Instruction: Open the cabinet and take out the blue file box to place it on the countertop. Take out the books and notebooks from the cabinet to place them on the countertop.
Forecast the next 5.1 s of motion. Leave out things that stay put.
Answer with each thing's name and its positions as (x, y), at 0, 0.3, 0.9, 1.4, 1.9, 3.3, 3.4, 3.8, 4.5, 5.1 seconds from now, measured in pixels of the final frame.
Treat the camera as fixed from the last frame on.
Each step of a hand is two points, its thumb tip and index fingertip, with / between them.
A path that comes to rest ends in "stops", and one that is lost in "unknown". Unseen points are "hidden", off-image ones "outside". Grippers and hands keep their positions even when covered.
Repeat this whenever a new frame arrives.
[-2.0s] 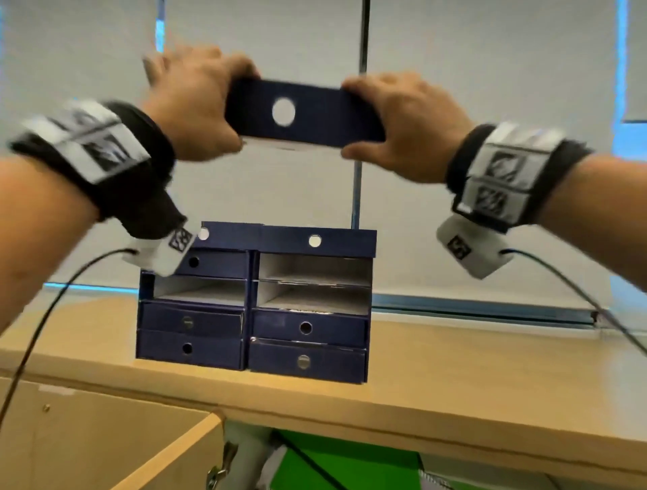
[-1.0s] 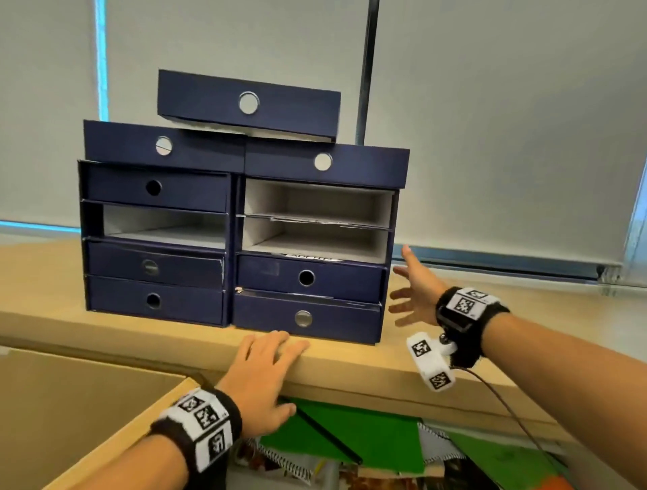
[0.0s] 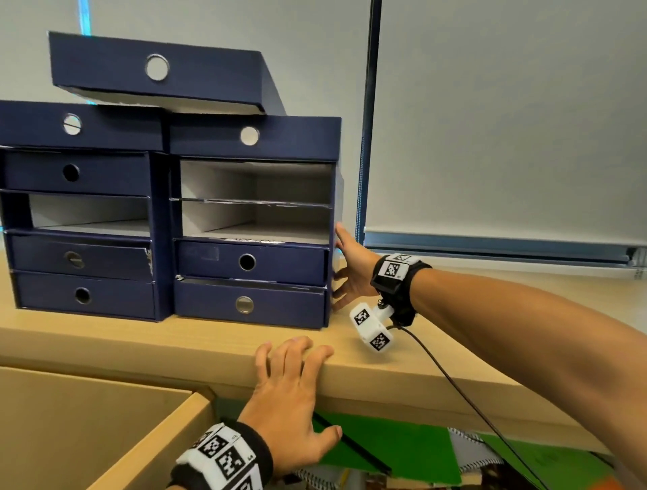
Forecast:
blue file box with one empty slot: (86, 234) (78, 230) (130, 243) stops
bright green folders with black spine: (389, 447) (389, 447) (389, 447) (376, 430) (362, 439) outside hidden (523, 309) (445, 348) (445, 348)
light green folder with white sheet: (541, 463) (541, 463) (541, 463) (541, 463) (535, 438) outside outside (575, 157) (469, 313) (519, 331)
left hand: (347, 427)/(333, 345) (336, 429)/(327, 344) outside/(382, 486) (378, 444)/(380, 470) (371, 474)/(363, 471) unknown
right hand: (330, 219)/(335, 252) (312, 233)/(327, 257) outside (528, 488)/(512, 429) (503, 443)/(494, 410) unknown

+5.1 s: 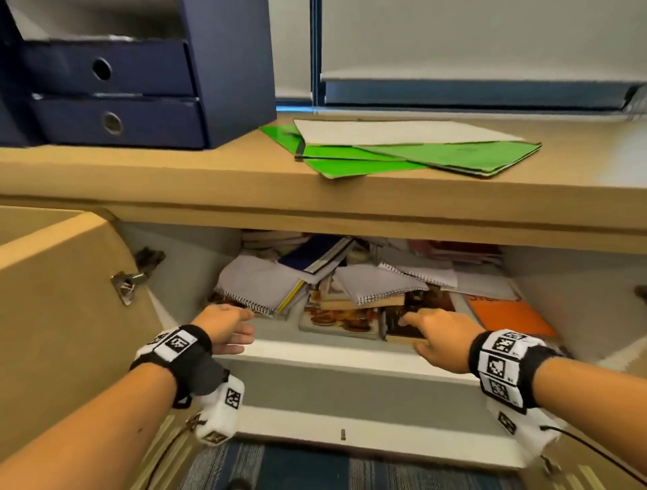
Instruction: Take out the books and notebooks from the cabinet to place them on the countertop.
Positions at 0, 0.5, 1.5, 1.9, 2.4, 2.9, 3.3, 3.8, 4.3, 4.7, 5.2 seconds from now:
bunch of white spiral notebooks with yellow edge: (260, 283) (258, 283) (284, 322) (283, 324) (292, 355) (543, 131) (435, 120) (418, 146) stops
dark blue notebook: (317, 255) (317, 255) (294, 260) (299, 257) (322, 287) outside (496, 142) (528, 143) stops
cream paperback and kitchen cookbook: (342, 306) (342, 306) (342, 306) (342, 306) (342, 306) (342, 306) (342, 306) (342, 306) (354, 292) (359, 292) (354, 306)
white spiral notebook: (376, 284) (362, 279) hidden hidden hidden hidden (415, 270) stops
left hand: (251, 316)/(254, 318) (267, 302)/(257, 301) (278, 340)/(263, 334) (278, 341)/(265, 335) (271, 359)/(268, 344) (473, 90)/(430, 141) (392, 101)/(391, 100) (365, 304)/(369, 302) (344, 294)/(338, 279) (363, 298)/(343, 271) (364, 306)/(326, 300)
right hand: (413, 341)/(399, 321) (366, 293)/(359, 289) (287, 283)/(288, 264) (291, 275)/(291, 259) (336, 289)/(338, 287) outside (554, 137)/(549, 126) (459, 318)/(462, 311) (413, 317)/(442, 322) (418, 317)/(453, 322) (418, 323)/(456, 326)

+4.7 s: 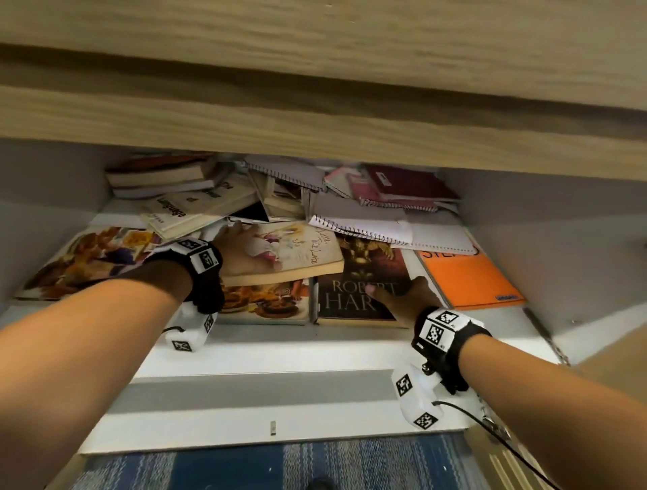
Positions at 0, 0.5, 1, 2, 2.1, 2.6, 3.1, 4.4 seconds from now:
cream paperback and kitchen cookbook: (283, 258) (275, 278) (260, 340) hidden hidden hidden outside hidden
dark Robert Harris book: (362, 283) (360, 286) (362, 326) hidden hidden hidden outside hidden
left hand: (288, 266)/(262, 227) (285, 281)/(237, 270) (250, 346)/(224, 342) unknown
right hand: (363, 288)/(406, 288) (364, 295)/(409, 293) (365, 348)/(412, 337) unknown

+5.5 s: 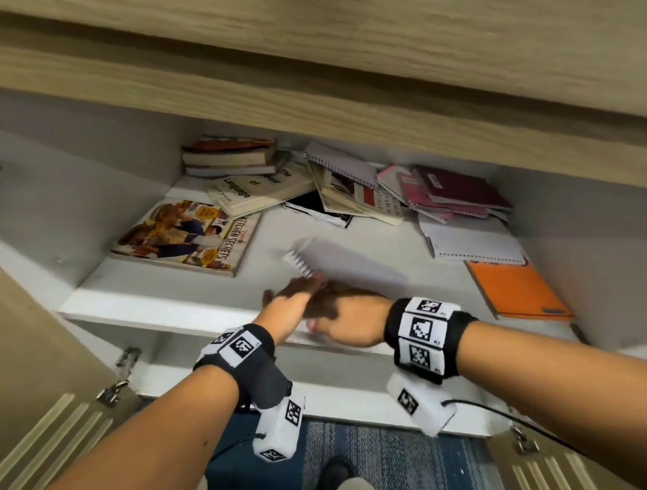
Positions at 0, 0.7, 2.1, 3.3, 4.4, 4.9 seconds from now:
white spiral notebook: (344, 271) (338, 295) (340, 255) (379, 408) outside outside
white lined notepad: (470, 239) (466, 231) (399, 284) (441, 410) outside outside
orange steno pad: (516, 289) (516, 289) (472, 276) (614, 433) outside outside
left hand: (327, 270)/(329, 283) (320, 298)/(321, 314) (378, 295)/(336, 274) (453, 359)/(414, 378) outside outside
right hand: (302, 325)/(301, 314) (415, 249)/(420, 230) (466, 293)/(490, 281) outside outside outside

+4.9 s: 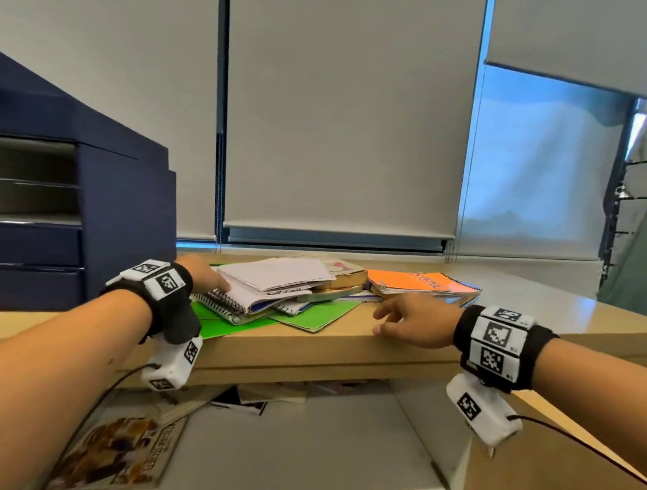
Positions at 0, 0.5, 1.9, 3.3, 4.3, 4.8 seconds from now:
Kitchen Secrets cookbook: (119, 452) hidden (139, 474) outside (395, 272) (398, 275)
The Power of Language book: (187, 402) hidden (175, 409) outside (547, 303) (543, 307)
left hand: (231, 288)/(210, 284) (181, 474)/(172, 479) outside outside (421, 258)/(422, 260) (379, 393)/(380, 380)
right hand: (372, 327)/(373, 315) outside (195, 410)/(195, 416) (379, 459)/(361, 481) (566, 295)/(568, 303) (454, 345)/(448, 339)

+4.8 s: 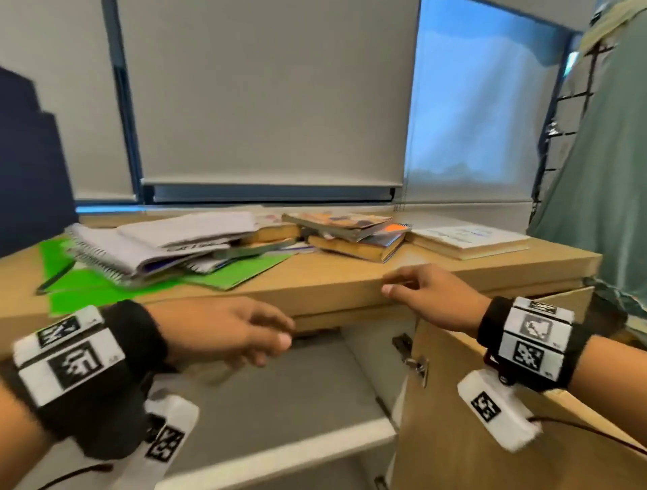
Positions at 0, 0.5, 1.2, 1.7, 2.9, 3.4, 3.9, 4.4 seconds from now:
gray spiral notebook with cream books: (207, 348) (207, 348) (188, 346) (181, 356) (158, 449) (158, 452) (151, 453) (155, 480)
maroon and pink notebooks: (295, 318) (295, 318) (295, 318) (295, 318) (292, 315) (257, 353) (248, 363) (225, 409)
left hand: (293, 346)/(299, 331) outside/(67, 488) outside/(102, 452) outside/(105, 453) (115, 456)/(100, 457) (115, 455)/(102, 454) (126, 457)/(115, 453) (158, 469)/(140, 479)
right hand: (380, 287)/(377, 282) (220, 452)/(225, 428) (199, 388)/(190, 347) (191, 384)/(188, 360) (261, 361)/(277, 340) (228, 385)/(221, 373) (214, 390)/(220, 383) (183, 460)/(184, 427)

